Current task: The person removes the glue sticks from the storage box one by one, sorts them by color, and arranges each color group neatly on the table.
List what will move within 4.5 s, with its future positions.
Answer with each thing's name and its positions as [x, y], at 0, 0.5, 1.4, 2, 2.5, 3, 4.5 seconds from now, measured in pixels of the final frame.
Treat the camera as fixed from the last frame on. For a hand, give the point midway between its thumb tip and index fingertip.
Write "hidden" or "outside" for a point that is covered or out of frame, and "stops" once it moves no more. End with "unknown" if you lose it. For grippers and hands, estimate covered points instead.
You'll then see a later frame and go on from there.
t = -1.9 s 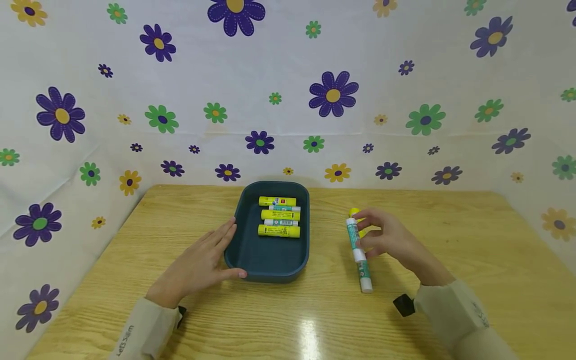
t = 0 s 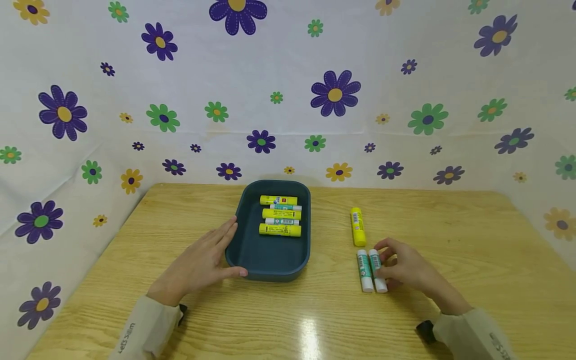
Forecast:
right hand: [373, 259] [372, 260] [367, 225] [320, 195] [293, 188] [277, 198] [275, 223]

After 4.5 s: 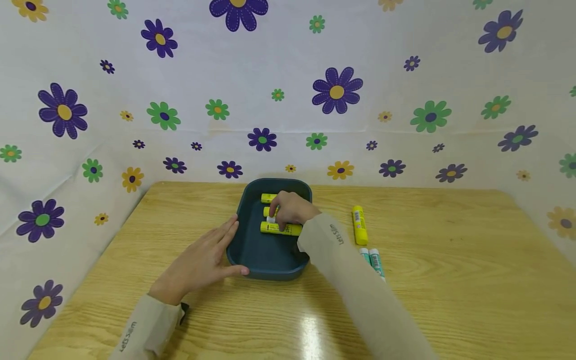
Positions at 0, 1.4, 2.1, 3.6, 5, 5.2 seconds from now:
yellow glue stick: [282, 229] [275, 227] [282, 205] [347, 197] [374, 217] [374, 219]
right hand: [276, 221] [267, 216] [280, 192] [346, 183] [373, 203] [373, 205]

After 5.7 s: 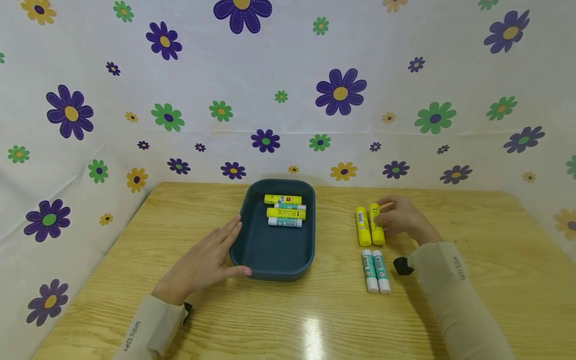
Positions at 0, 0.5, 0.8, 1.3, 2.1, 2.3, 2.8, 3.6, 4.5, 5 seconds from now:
right hand: [374, 211] [372, 214] [371, 214] [372, 212] [377, 208] [378, 206] [353, 172] [283, 182] [276, 211] [281, 216]

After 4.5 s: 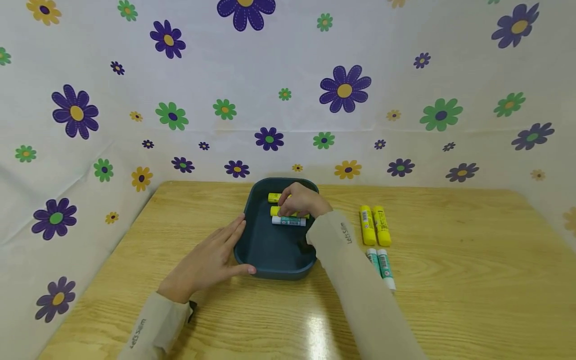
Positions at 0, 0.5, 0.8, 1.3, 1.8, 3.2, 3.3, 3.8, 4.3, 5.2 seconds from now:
white and green glue stick: [289, 221] [289, 223] [287, 228] [285, 227] [281, 218] [348, 200] [354, 202] [381, 213] [401, 230] [403, 265]
right hand: [280, 210] [284, 215] [285, 219] [281, 216] [277, 209] [344, 188] [352, 190] [377, 201] [395, 217] [399, 251]

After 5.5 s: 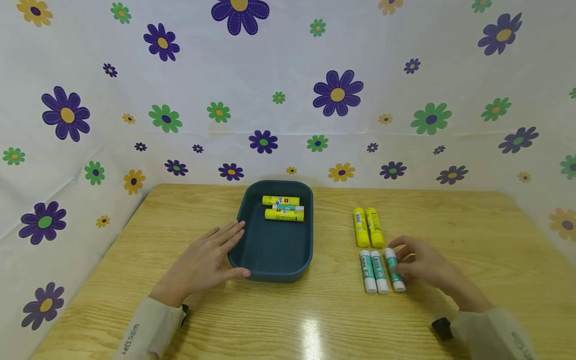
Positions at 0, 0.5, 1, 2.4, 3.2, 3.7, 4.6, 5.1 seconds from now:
right hand: [389, 255] [386, 257] [384, 257] [377, 196] [307, 177] [281, 180] [277, 200] [277, 216]

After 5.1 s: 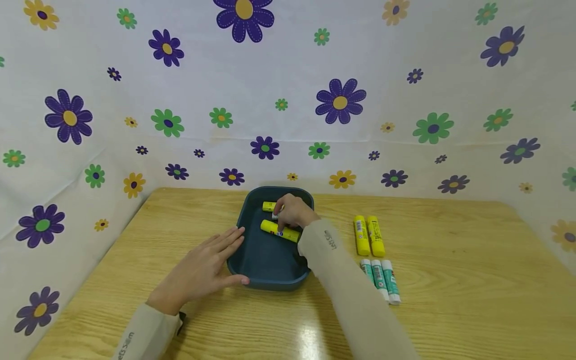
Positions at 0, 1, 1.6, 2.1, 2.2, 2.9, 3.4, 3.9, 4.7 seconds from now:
yellow glue stick: [280, 231] [279, 222] [288, 202] [314, 196] [320, 195] [363, 201] [385, 212] [394, 225] [390, 234]
right hand: [278, 221] [275, 212] [287, 190] [312, 183] [318, 182] [361, 188] [383, 200] [391, 212] [386, 222]

